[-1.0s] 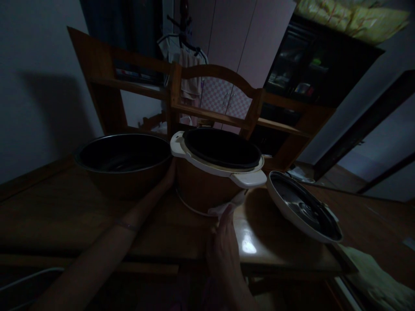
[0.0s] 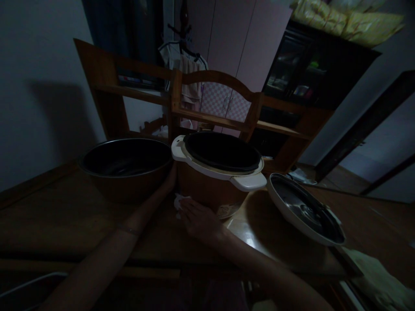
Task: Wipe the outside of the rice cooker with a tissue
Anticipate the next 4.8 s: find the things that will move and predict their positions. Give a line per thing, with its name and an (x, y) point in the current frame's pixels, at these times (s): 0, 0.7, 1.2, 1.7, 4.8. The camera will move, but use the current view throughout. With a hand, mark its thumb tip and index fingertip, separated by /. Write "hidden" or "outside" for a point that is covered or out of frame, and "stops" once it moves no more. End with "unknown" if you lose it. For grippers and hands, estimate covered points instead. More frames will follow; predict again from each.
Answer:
white tissue: (181, 204) (214, 219) (231, 208) (212, 188) (267, 189)
right hand: (183, 219)/(179, 209) (225, 237)/(215, 229) (246, 235)/(231, 219) (223, 210)/(209, 196) (277, 199)/(275, 180)

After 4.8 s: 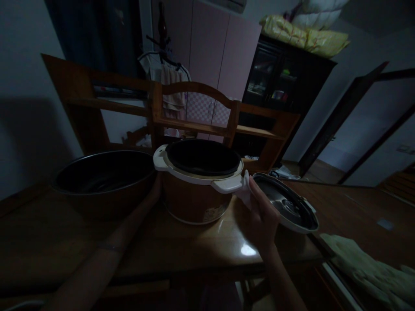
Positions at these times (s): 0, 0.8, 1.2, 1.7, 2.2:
white tissue: (244, 189) (227, 196) (213, 184) (246, 194) (229, 191)
right hand: (253, 197)/(250, 181) (233, 216)/(227, 195) (217, 208)/(204, 195) (248, 208)/(246, 193) (239, 208)/(230, 190)

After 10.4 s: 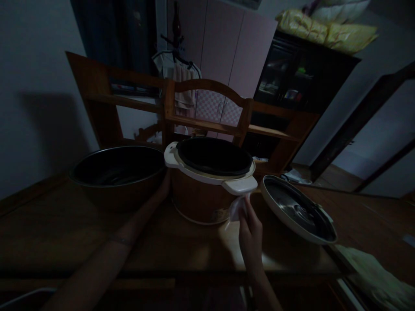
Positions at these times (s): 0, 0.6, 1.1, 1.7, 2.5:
white tissue: (238, 207) (241, 207) (242, 205) (243, 207) (235, 218)
right hand: (241, 212)/(246, 194) (243, 209)/(248, 192) (245, 205)/(246, 191) (240, 213)/(235, 212) (235, 224)/(234, 209)

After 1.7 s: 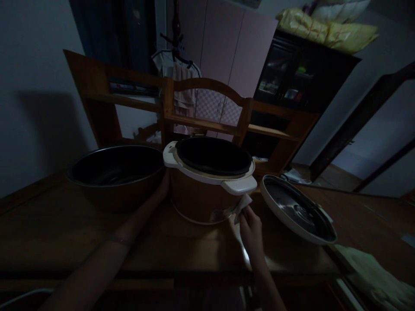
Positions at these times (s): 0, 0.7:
white tissue: (243, 206) (234, 218)
right hand: (240, 213)/(235, 212) (235, 223)/(234, 209)

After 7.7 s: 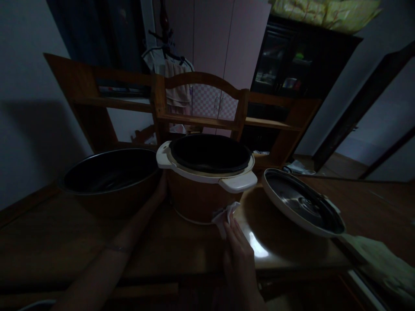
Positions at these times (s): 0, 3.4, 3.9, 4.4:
white tissue: (225, 218) (267, 215) (253, 210) (243, 200)
right hand: (234, 245)/(225, 217) (257, 178)/(249, 194) (249, 181)/(242, 185) (251, 174)/(246, 170)

